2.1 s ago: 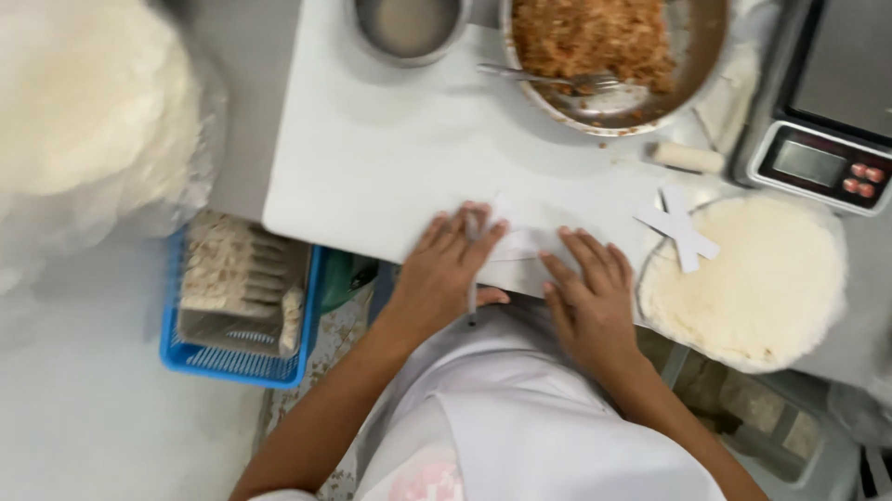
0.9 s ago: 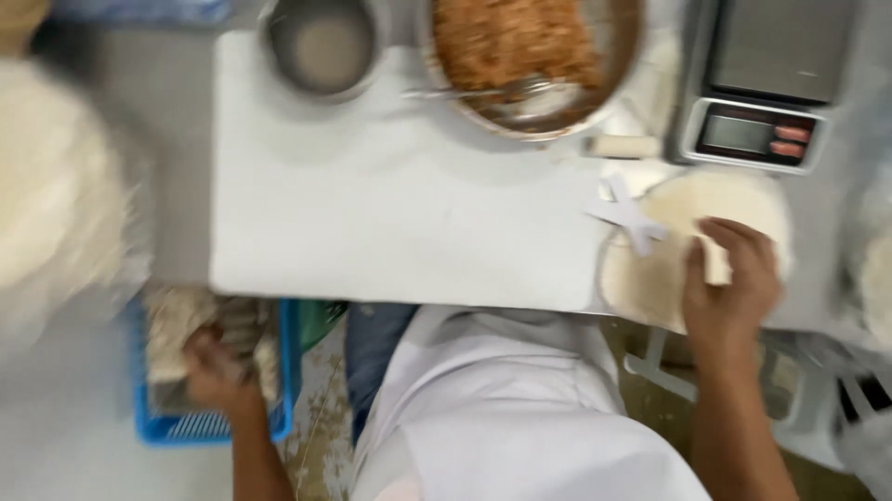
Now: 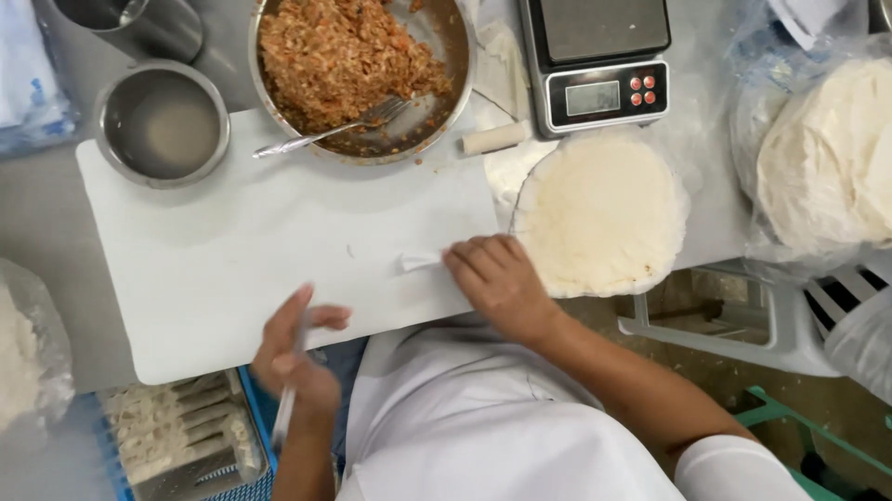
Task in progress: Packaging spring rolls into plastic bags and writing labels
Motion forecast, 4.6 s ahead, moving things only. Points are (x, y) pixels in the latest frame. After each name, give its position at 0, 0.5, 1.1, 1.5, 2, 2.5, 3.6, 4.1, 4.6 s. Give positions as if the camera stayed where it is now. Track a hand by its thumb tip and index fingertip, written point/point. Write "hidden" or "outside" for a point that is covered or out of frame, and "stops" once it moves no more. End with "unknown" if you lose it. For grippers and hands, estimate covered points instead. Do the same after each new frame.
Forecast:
pen with black cap: (291, 379) (351, 282) (351, 279) (393, 270) (349, 270) (376, 302) (257, 446) (211, 450) (301, 371)
white paper label: (424, 259) (408, 271) (408, 271) (408, 271) (408, 271) (451, 245) (248, 394) (153, 427) (214, 378)
white paper label: (424, 264) (411, 277) (411, 277) (411, 277) (411, 277) (446, 254) (248, 401) (198, 428) (242, 389)
left hand: (286, 360)/(313, 298) (370, 243)/(381, 278) (367, 241)/(380, 280) (400, 233)/(404, 278) (372, 236)/(392, 260) (402, 276)/(412, 255) (267, 406)/(245, 405) (209, 416)/(228, 408) (320, 331)/(314, 327)
right hand: (455, 260)/(452, 254) (434, 282)/(427, 275) (434, 280)/(427, 276) (435, 278)/(432, 276) (438, 283)/(432, 276) (476, 275)/(464, 254) outside/(710, 1) unknown

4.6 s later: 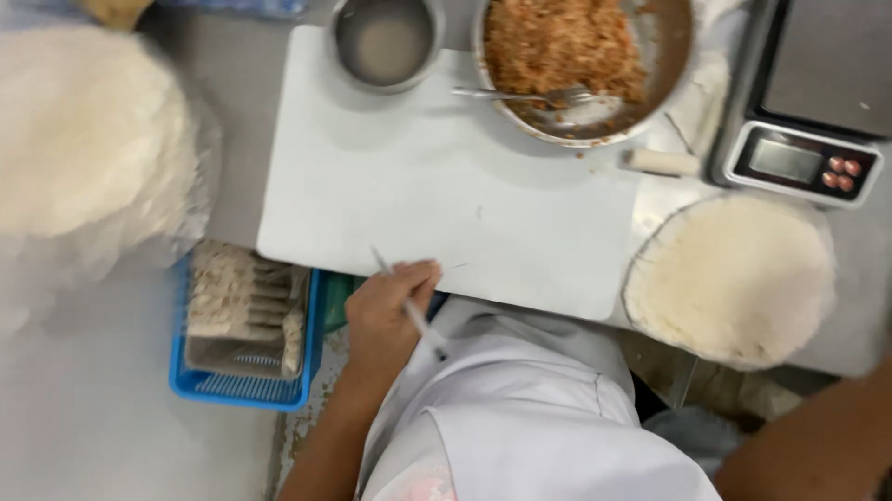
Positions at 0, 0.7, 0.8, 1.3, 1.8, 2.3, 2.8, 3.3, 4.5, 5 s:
pen with black cap: (410, 306) (444, 294) (435, 289) (451, 301) (434, 286) (461, 285) (476, 244) (500, 239) (452, 264) (417, 249)
white paper label: (356, 279) (536, 236) (525, 229) (529, 220) (529, 220) (529, 220) (529, 220) (529, 220) hidden hidden
white paper label: (374, 299) (577, 249) stops
white paper label: hidden (526, 332) (525, 332) (513, 301) (539, 259) (540, 264) (536, 249) stops
left hand: (438, 278)/(437, 272) (464, 278)/(482, 256) (452, 269)/(469, 247) (499, 299)/(472, 288) (479, 273)/(450, 280) (503, 276)/(482, 278) (523, 216)/(518, 237) (529, 210)/(511, 249) (489, 245)/(496, 227) (440, 224)/(462, 231)

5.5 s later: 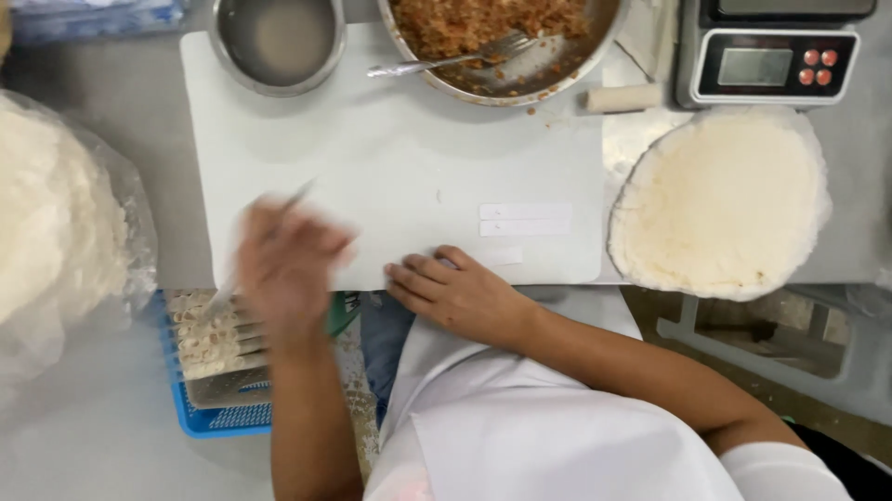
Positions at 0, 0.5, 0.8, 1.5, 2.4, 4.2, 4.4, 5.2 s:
pen with black cap: (258, 250) (280, 374) (281, 363) (241, 342) (493, 322) (322, 356) (229, 336) (317, 333)
white paper label: (495, 256) (495, 256) (495, 256) (495, 256) (522, 274) (347, 312) (246, 307) hidden
left hand: (247, 239)/(283, 223) (281, 354)/(278, 333) (287, 354)/(285, 332) (237, 298)/(255, 268) (489, 289)/(517, 265) (334, 352)/(328, 334) (238, 335)/(241, 337) (298, 309)/(359, 294)
right hand: (409, 292)/(388, 284) (470, 268)/(458, 250) (490, 271)/(492, 231) (493, 270)/(496, 232) (790, 238)/(786, 224) unknown

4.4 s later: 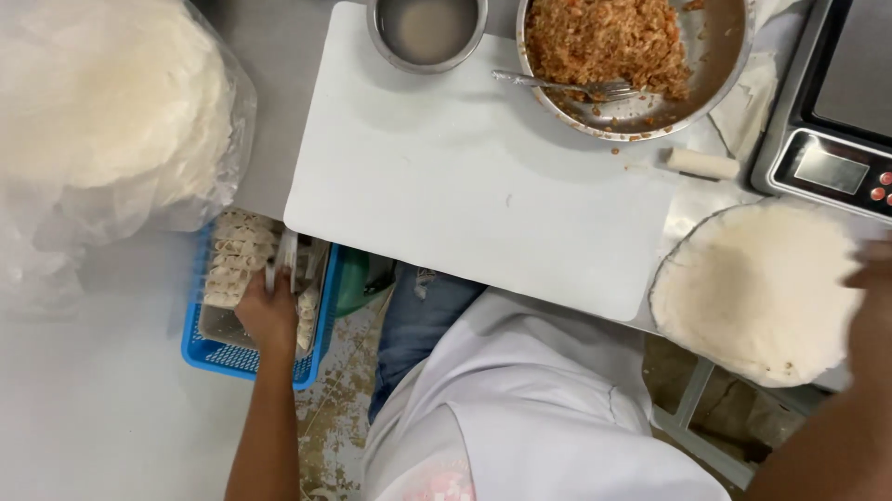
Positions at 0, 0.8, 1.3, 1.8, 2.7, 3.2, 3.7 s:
pen with black cap: (270, 271) (373, 277) (493, 225) (483, 227) hidden hidden hidden
white paper label: hidden (526, 240) (534, 240) (529, 237) (307, 272) hidden hidden
left hand: (279, 273)/(279, 276) (368, 248)/(417, 257) (523, 198)/(503, 236) (526, 197)/(535, 204) (288, 256)/(284, 261) unknown

